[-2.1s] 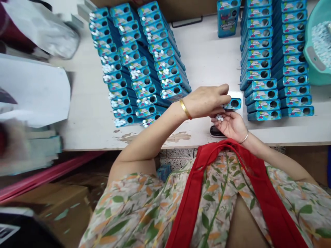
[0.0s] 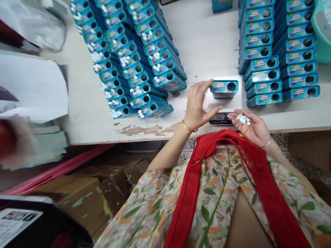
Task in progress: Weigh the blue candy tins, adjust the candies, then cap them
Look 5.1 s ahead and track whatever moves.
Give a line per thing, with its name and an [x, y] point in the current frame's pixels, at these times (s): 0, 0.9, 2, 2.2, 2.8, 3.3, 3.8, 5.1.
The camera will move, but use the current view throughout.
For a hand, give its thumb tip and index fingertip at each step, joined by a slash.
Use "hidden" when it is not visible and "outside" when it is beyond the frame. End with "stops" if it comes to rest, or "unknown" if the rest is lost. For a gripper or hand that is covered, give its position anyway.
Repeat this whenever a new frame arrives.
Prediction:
blue candy tin: [224, 87] [220, 95] [225, 87] [225, 87] [225, 87] [225, 87] [225, 87] [225, 3]
handful of white candies: [244, 120] [234, 112] [248, 118] [247, 123] [250, 131] [245, 118] [248, 126] hidden
left hand: [223, 108]/[217, 82] [216, 102]/[220, 96] [220, 97]/[214, 79] [237, 123]/[241, 117] [247, 128]/[248, 125] [236, 91]/[236, 92] [246, 120]/[247, 119] [216, 19]/[222, 3]
right hand: [242, 112]/[236, 110] [232, 102]/[228, 95] [247, 109]/[242, 108] [246, 112]/[240, 111] [247, 120]/[244, 119] [244, 109]/[239, 106] [245, 114]/[243, 114] unknown

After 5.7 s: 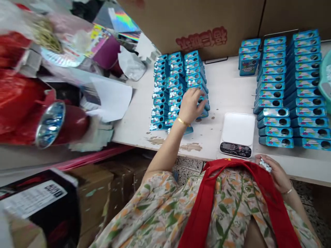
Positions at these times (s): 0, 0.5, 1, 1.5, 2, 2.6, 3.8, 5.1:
blue candy tin: [203, 105] [227, 119] [238, 125] [238, 125] [238, 125] [241, 129] [237, 124] [237, 124]
handful of white candies: [265, 165] [260, 164] [262, 166] [264, 172] [256, 158] [248, 149] [265, 161] [251, 158]
left hand: [210, 99]/[208, 97] [225, 123]/[224, 121] [256, 153]/[258, 149] [262, 168]/[261, 166] [249, 156]/[249, 147] [238, 139]/[246, 141] [208, 118]/[213, 115] [246, 155]/[248, 153]
right hand: [261, 157]/[258, 155] [257, 155]/[254, 154] [260, 154]/[256, 154] [260, 158]/[259, 156] [255, 150]/[251, 147] [248, 135]/[246, 131] [264, 152]/[260, 149] [250, 148]/[248, 145]

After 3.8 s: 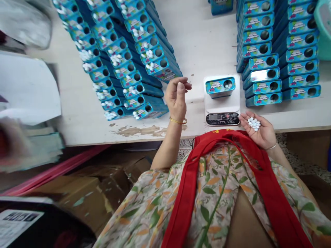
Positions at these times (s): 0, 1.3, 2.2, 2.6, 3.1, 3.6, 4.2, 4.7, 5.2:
blue candy tin: [220, 87] [220, 87] [220, 87] [220, 87] [220, 87] [220, 87] outside outside outside
blue candy tin: [160, 68] [160, 68] [160, 68] [160, 68] [160, 68] [160, 68] [160, 68] [160, 68] [166, 62]
handful of white candies: [254, 123] [240, 123] [242, 121] [253, 128] [252, 129] hidden hidden hidden [241, 121]
white digital scale: [222, 103] [222, 103] [222, 103] [222, 103] [222, 103] [222, 103] [222, 103] [218, 104] [205, 104]
left hand: [181, 85]/[187, 80] [235, 122]/[237, 119] [231, 98]/[235, 92] [249, 142]/[248, 140] [245, 140]/[246, 136] [221, 108]/[220, 94] [221, 6]/outside [217, 80]/[215, 84] [170, 71]/[170, 69]
right hand: [253, 115]/[249, 112] [239, 113]/[236, 110] [241, 112]/[234, 109] [251, 119]/[247, 117] [246, 114]/[241, 114] [239, 87]/[233, 86] [251, 121]/[244, 118] [233, 118]/[230, 109] [234, 110]/[233, 113]

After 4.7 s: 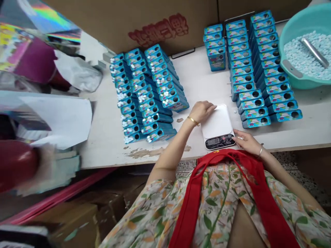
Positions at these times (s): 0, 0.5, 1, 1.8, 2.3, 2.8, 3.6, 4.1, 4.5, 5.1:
blue candy tin: [173, 103] [178, 99] [204, 116] [200, 116] [200, 116] [200, 116] [202, 114] [223, 64] [219, 63] [219, 63]
blue candy tin: [169, 94] [169, 94] [169, 94] [169, 94] [169, 94] [169, 94] [169, 94] [169, 94] [169, 94] [176, 93]
handful of white candies: hidden [239, 141] [240, 142] [242, 145] [236, 139] [229, 137] [230, 139] [237, 137] [239, 136] [236, 139]
white digital scale: [218, 127] [207, 128] stops
left hand: [217, 108]/[215, 111] [180, 104]/[180, 103] [205, 117]/[204, 117] [239, 142]/[241, 140] [231, 138]/[233, 137] [197, 124]/[192, 109] [204, 116]/[200, 105] [219, 70]/[220, 61] [235, 115]/[235, 114] [178, 98]/[176, 94]
right hand: [232, 139]/[230, 130] [231, 132]/[231, 135] [236, 133]/[232, 135] [237, 133]/[231, 130] [231, 130]/[229, 130] [227, 129]/[222, 128] [227, 131]/[223, 130] [234, 130]/[230, 130] [237, 129]/[234, 128] [234, 132]/[230, 131]

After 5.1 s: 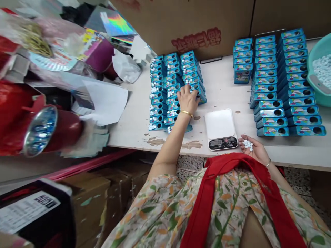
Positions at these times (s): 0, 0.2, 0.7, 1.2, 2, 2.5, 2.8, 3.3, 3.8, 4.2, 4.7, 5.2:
blue candy tin: [198, 93] [201, 93] [228, 118] [217, 118] stops
handful of white candies: [248, 145] [249, 146] [249, 146] [254, 154] [242, 144] [243, 144] [246, 149] [249, 150] [247, 147] stops
left hand: [199, 98]/[198, 94] [204, 101]/[204, 101] [234, 130]/[233, 122] [251, 151]/[252, 149] [227, 122]/[229, 122] [207, 126]/[209, 120] [242, 147]/[244, 143] [245, 145]/[246, 144] [235, 136]/[234, 136] [216, 116]/[216, 117] [205, 125]/[204, 113] [210, 129]/[207, 116]
right hand: [246, 138]/[243, 136] [247, 139]/[243, 136] [248, 139]/[243, 136] [251, 141]/[246, 141] [241, 136]/[237, 135] [241, 136]/[235, 134] [244, 138]/[238, 138] [246, 141]/[245, 141] unknown

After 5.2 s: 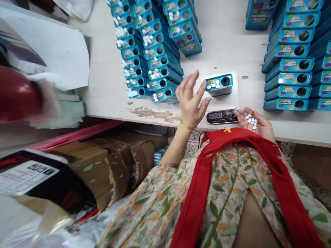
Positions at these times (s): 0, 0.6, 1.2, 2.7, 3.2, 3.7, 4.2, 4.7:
blue candy tin: [219, 84] [219, 84] [264, 17] [258, 22] stops
handful of white candies: [251, 121] [253, 120] [255, 119] [256, 128] [253, 126] [251, 120] [254, 120] [254, 122]
left hand: [210, 99]/[206, 80] [226, 93]/[220, 70] [254, 27]/[262, 3] [255, 123]/[255, 120] [250, 121]/[249, 121] [230, 77]/[231, 76] [201, 66]/[200, 62] [204, 69]/[204, 67]

